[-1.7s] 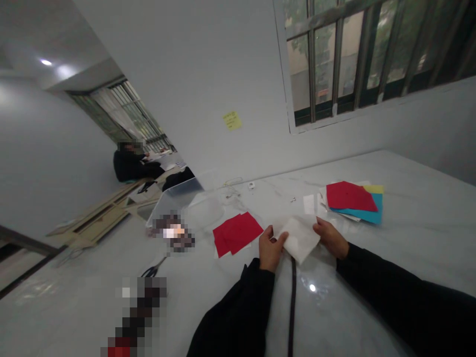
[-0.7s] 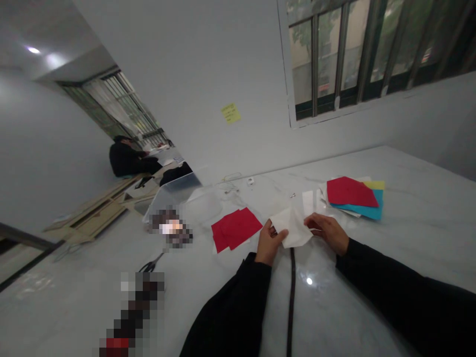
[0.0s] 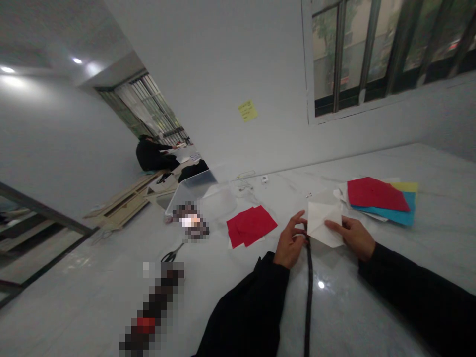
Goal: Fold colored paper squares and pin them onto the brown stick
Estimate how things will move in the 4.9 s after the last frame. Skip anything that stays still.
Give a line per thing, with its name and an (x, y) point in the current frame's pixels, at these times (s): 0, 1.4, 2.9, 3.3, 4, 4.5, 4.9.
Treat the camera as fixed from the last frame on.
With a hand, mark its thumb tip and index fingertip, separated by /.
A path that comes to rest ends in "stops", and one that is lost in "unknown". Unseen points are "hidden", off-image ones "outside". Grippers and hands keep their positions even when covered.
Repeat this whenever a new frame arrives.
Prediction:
white folded paper: (324, 223) (325, 225) (317, 222) (319, 223) (316, 224) (314, 228) (315, 231)
left hand: (309, 237)/(304, 212) (208, 219)/(193, 218) (310, 231)/(303, 217) (314, 233)/(303, 216) (311, 233)/(305, 226) (310, 235)/(306, 226) (312, 238)/(309, 228)
right hand: (325, 221)/(323, 220) (325, 223)/(323, 221) (318, 229)/(322, 236) (318, 226)/(321, 234) (321, 226)/(326, 230) (334, 212)/(323, 217) (333, 213)/(322, 220)

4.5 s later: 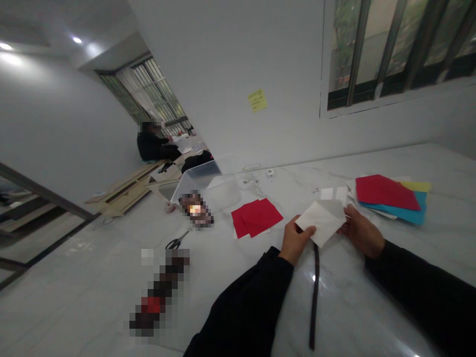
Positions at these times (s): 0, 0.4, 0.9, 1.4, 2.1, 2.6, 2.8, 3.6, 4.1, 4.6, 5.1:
left hand: (318, 228)/(312, 220) (319, 231)/(316, 222) (314, 225)/(312, 216) (315, 223)/(312, 215) (323, 229)/(319, 223) (324, 230)/(321, 226) (324, 230)/(321, 227) (321, 226)/(321, 224) (322, 225)/(320, 223) (323, 228)/(321, 231) (315, 224)/(315, 222)
right hand: (343, 207)/(330, 212) (341, 207)/(329, 214) (325, 230)/(322, 235) (327, 226)/(326, 230) (328, 226)/(321, 228) (327, 228)/(322, 229) (326, 230)/(321, 229) (326, 227)/(321, 226) (325, 227)/(319, 223) (324, 231)/(319, 228) (334, 208)/(332, 208)

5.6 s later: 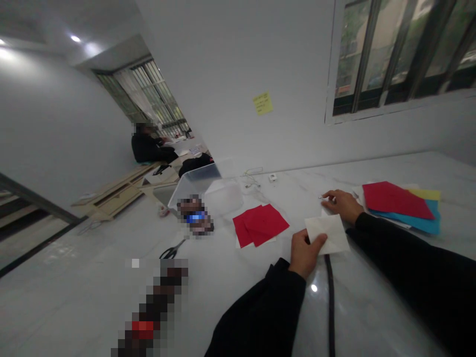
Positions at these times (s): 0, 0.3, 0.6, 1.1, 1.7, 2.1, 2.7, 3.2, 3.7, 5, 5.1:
white folded paper: (327, 234) (327, 234) (327, 234) (327, 233) (326, 233) (325, 233) (325, 229) (330, 231) (332, 235) (338, 238) (338, 238)
left hand: (327, 235)/(326, 230) (327, 234)/(326, 231) (328, 234)/(326, 230) (328, 232)/(326, 230) (328, 233)/(324, 230) (327, 232)/(324, 230) (326, 228)/(322, 227) (333, 232)/(330, 231) (337, 237)/(334, 232) (340, 239)/(336, 235) (340, 240)/(336, 235)
right hand: (324, 202)/(324, 198) (327, 199)/(326, 198) (325, 197)/(324, 197) (323, 196)/(322, 197) (331, 203)/(330, 205) (345, 226)/(344, 229) (349, 222)/(346, 222) (339, 236)/(336, 237) (339, 241)/(336, 242) (341, 241)/(338, 218) (341, 240)/(342, 212)

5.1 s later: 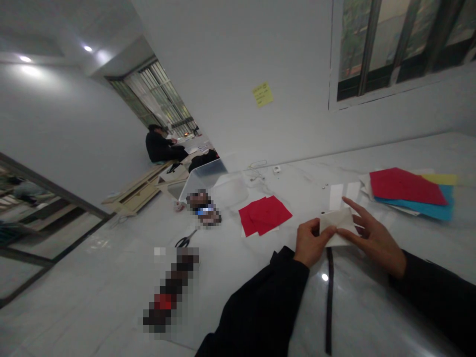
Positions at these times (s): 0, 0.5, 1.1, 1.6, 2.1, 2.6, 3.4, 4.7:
white folded paper: (337, 226) (337, 226) (339, 226) (338, 227) (338, 228) (339, 227) (340, 227) (355, 211)
brown stick: (329, 290) (329, 290) (329, 290) (329, 290) (329, 290) (329, 290) (329, 290) (306, 263)
left hand: (338, 227)/(336, 223) (338, 227)/(335, 221) (337, 227)/(335, 223) (336, 227)/(335, 223) (336, 227)/(334, 222) (336, 227)/(334, 223) (340, 228)/(333, 222) (320, 223)/(319, 209)
right hand: (339, 227)/(342, 201) (339, 227)/(341, 203) (339, 229)/(336, 214) (338, 229)/(336, 220) (338, 230)/(335, 220) (338, 228)/(336, 222) (339, 229)/(336, 228) (354, 212)/(353, 214)

